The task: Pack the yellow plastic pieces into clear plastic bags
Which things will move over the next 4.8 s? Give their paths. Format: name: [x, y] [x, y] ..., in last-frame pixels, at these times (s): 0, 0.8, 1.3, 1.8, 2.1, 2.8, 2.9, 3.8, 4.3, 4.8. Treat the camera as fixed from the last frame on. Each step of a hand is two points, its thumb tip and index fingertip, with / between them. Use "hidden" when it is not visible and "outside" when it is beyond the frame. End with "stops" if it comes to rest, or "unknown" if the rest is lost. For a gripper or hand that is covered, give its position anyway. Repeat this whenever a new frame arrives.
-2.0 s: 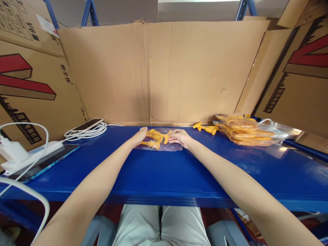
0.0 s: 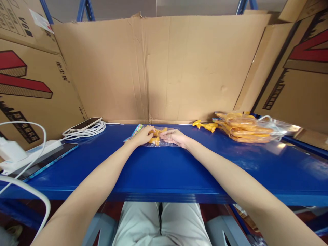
clear plastic bag with colorful header: [153, 137] [152, 136] [151, 135] [144, 133] [144, 133] [144, 133] [144, 133] [145, 133] [147, 134] [153, 135]
yellow plastic T-shaped piece: [158, 133] [158, 132] [157, 133] [148, 130] [148, 130] [149, 130] [149, 130] [147, 130] [149, 130] hidden
yellow plastic T-shaped piece: [204, 126] [204, 126] [204, 126] [203, 125] [202, 126] [196, 131] [192, 131] [180, 131] [171, 133] [166, 134]
left hand: [152, 134]/[156, 134] [154, 134]/[156, 135] [152, 134]/[153, 135] [144, 133]/[143, 134] [144, 133]/[143, 134] [144, 133]/[143, 134] [144, 133]/[144, 133] [138, 126]/[137, 127] [143, 127]/[140, 126] [147, 125]/[148, 127]
right hand: [163, 138]/[161, 135] [162, 139]/[158, 136] [173, 129]/[169, 127] [205, 129]/[205, 125] [202, 128]/[201, 124] [194, 128]/[193, 129] [191, 127]/[189, 129] [183, 132]/[180, 132] [175, 133]/[173, 132] [170, 137]/[167, 136]

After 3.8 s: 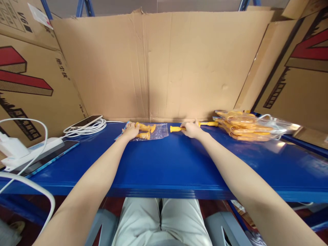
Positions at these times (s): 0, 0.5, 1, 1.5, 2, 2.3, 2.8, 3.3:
clear plastic bag with colorful header: [146, 131] [147, 132] [154, 133] stops
yellow plastic T-shaped piece: [180, 129] [172, 130] [167, 131] [165, 131] [158, 130] stops
left hand: [138, 124]/[137, 125] [143, 125]/[141, 124] [147, 123]/[148, 125] [147, 121]/[151, 125] [143, 119]/[147, 124] [138, 120]/[142, 124] [144, 123]/[147, 125] [142, 122]/[142, 127]
right hand: [183, 130]/[180, 130] [176, 131]/[173, 130] [170, 135]/[168, 134] [169, 135]/[167, 134] [170, 134]/[167, 133] [171, 137]/[166, 134] [164, 137]/[167, 138] [161, 138]/[160, 139]

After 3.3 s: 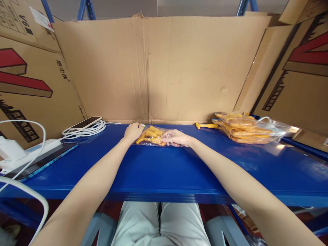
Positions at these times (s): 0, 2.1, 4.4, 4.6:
yellow plastic T-shaped piece: [207, 126] [207, 126] [189, 131] [189, 131]
left hand: [142, 124]/[142, 129] [147, 128]/[150, 128] stops

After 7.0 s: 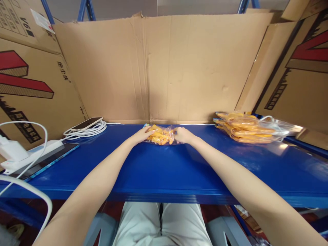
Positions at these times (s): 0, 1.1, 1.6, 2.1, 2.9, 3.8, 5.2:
clear plastic bag with colorful header: [160, 135] [160, 134] [159, 134] [161, 136] [162, 138] [159, 146] [158, 148]
left hand: [155, 130]/[154, 126] [148, 128]/[150, 124] [146, 129]/[149, 125] [159, 133]/[156, 130] [154, 128]/[150, 131] [149, 131]/[146, 134] [148, 133]/[147, 131]
right hand: [173, 136]/[171, 135] [171, 126]/[169, 131] [168, 133]/[169, 135] [180, 127]/[180, 129] [180, 123]/[183, 133] [172, 134]/[173, 132] [174, 134]/[174, 131]

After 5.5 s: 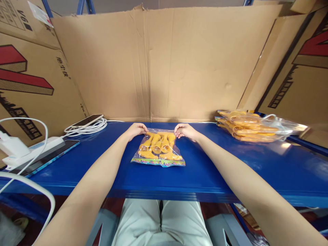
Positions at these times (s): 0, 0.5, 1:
left hand: [148, 132]/[147, 130] [152, 131]/[151, 130] [158, 129]/[158, 126]
right hand: [177, 133]/[176, 131] [168, 133]/[174, 132] [171, 135]/[171, 135]

